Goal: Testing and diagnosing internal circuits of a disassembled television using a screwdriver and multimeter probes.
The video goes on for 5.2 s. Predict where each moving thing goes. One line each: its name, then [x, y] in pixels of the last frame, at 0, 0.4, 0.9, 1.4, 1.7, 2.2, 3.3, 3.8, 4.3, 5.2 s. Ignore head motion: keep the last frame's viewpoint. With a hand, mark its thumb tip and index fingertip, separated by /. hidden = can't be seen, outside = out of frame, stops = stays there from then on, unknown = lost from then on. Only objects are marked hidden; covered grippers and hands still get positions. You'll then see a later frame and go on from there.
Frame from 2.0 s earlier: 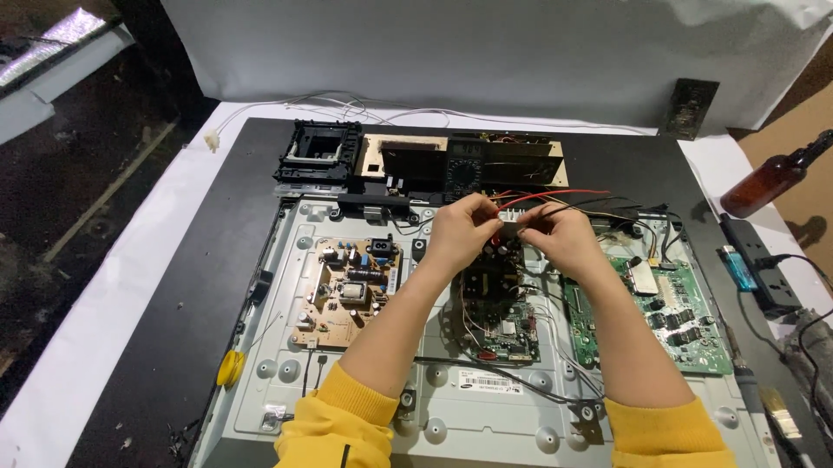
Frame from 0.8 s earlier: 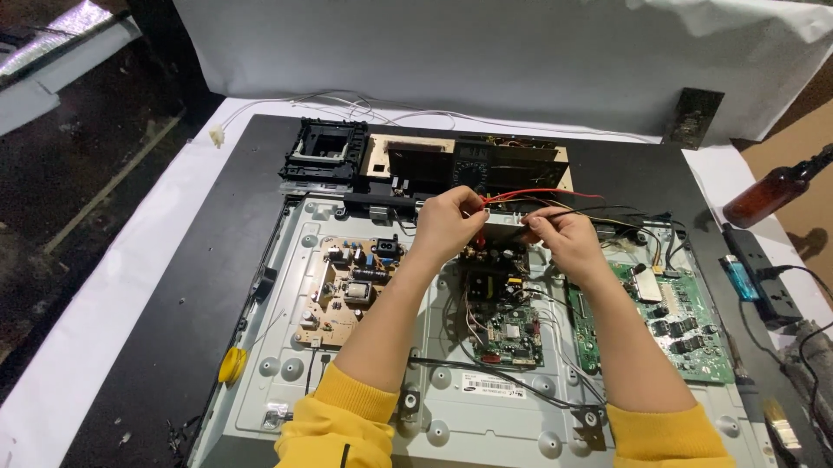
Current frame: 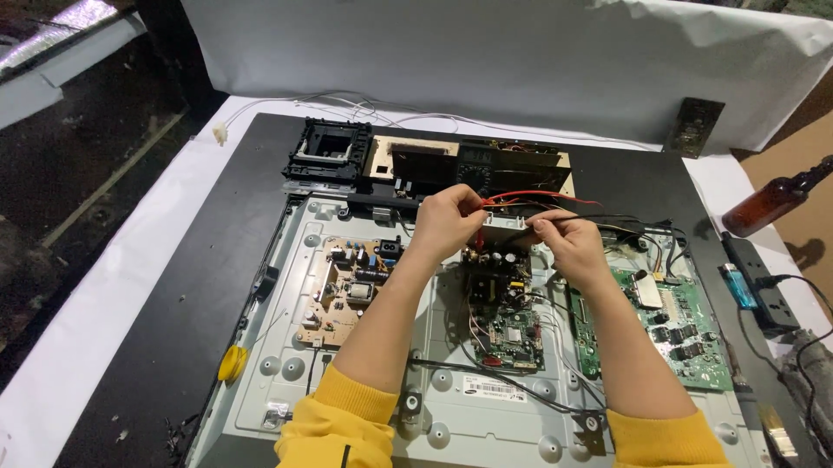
red multimeter probe: [480, 234] [471, 234] [469, 234] [476, 235] [483, 237] [485, 244] [481, 255] [480, 257] [480, 257] [494, 255]
black multimeter probe: [532, 225] [521, 235] [517, 238] [525, 232] [522, 236] [520, 241] [519, 243] [515, 246] [517, 246] [523, 243]
left hand: [481, 216]/[482, 210] [473, 218]/[472, 212] [471, 217]/[471, 212] [479, 217]/[480, 211] [486, 220]/[487, 215] [491, 228]/[490, 224] [488, 239]/[487, 235] [488, 238]/[489, 235] [490, 237]/[487, 232] [502, 238]/[500, 233]
right hand: [533, 224]/[525, 225] [518, 240]/[508, 237] [514, 242]/[505, 241] [522, 234]/[516, 241] [518, 237]/[512, 238] [512, 245]/[507, 239] [512, 246]/[507, 244] [507, 251]/[506, 246] [510, 251]/[506, 247] [520, 244]/[519, 244]

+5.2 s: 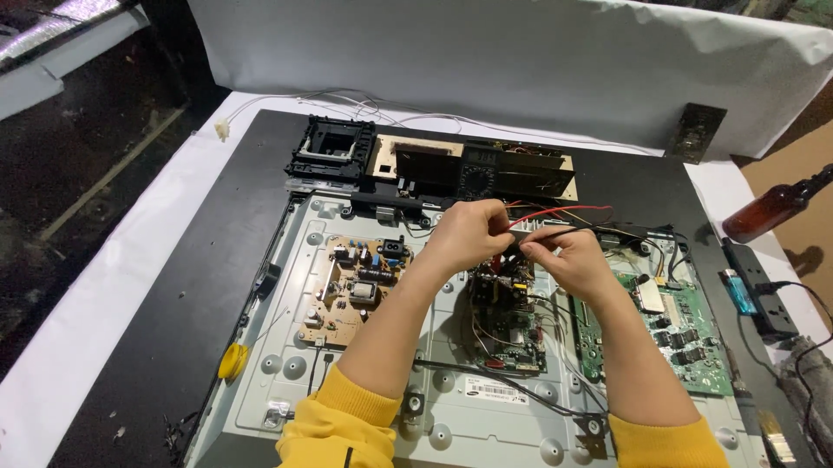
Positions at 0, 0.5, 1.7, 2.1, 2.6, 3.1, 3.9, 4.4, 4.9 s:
red multimeter probe: [498, 256] [502, 257] [508, 256] [510, 255] [518, 258] [519, 257] [523, 259] [529, 261] [527, 265]
black multimeter probe: [527, 244] [531, 245] [535, 259] [540, 261] [544, 260] [543, 257] [549, 258] [550, 263] [550, 265]
left hand: [507, 239]/[505, 235] [502, 243]/[502, 237] [510, 243]/[510, 237] [511, 239]/[510, 232] [521, 244]/[520, 237] [522, 247]/[520, 239] [526, 246]/[525, 238] [532, 249]/[528, 240] [531, 253]/[525, 244]
right hand: [525, 246]/[523, 245] [527, 251]/[524, 247] [538, 261]/[534, 256] [548, 262]/[543, 254] [551, 258]/[546, 252] [549, 257]/[545, 249] [558, 253]/[555, 248] [554, 260]/[550, 254] [553, 263]/[548, 255]

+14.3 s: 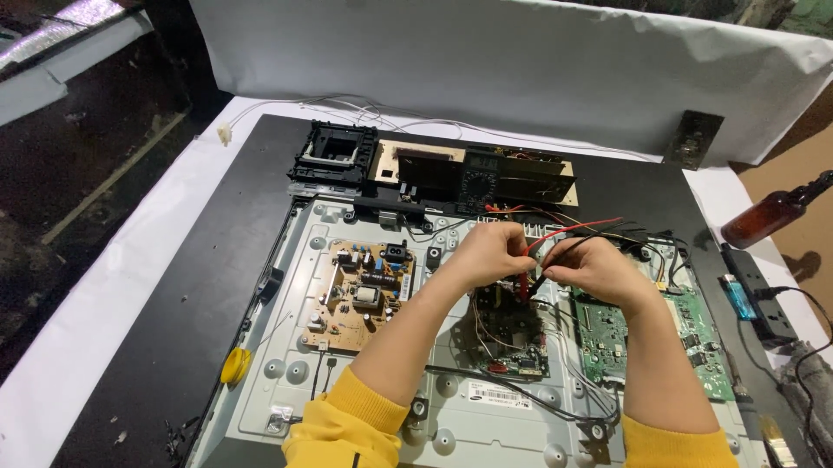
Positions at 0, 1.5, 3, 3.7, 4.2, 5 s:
red multimeter probe: [523, 278] [526, 280] [527, 287] [501, 271] [504, 276] [508, 284]
left hand: [528, 265]/[521, 258] [530, 267]/[522, 260] [533, 276]/[525, 269] [504, 260]/[494, 252] [514, 266]/[502, 257] [516, 271]/[512, 264]
right hand: [544, 277]/[540, 266] [554, 287]/[544, 276] [553, 291]/[546, 280] [548, 286]/[540, 275] [534, 291]/[524, 283] [531, 287]/[524, 279]

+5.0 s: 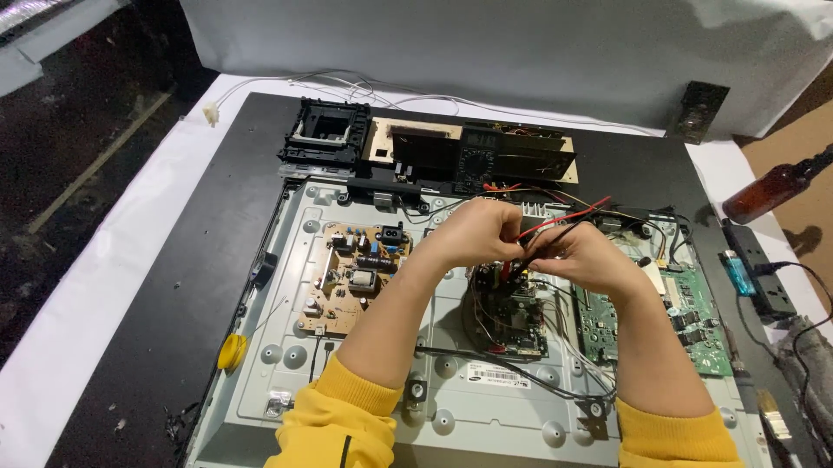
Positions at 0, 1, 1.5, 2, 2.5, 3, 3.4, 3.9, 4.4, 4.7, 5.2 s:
black multimeter probe: [527, 263] [525, 268] [540, 267] [548, 280] [538, 275] stops
right hand: [530, 268]/[522, 260] [530, 272]/[522, 266] [540, 273]/[533, 263] [547, 287]/[541, 275] [540, 280]/[532, 271] stops

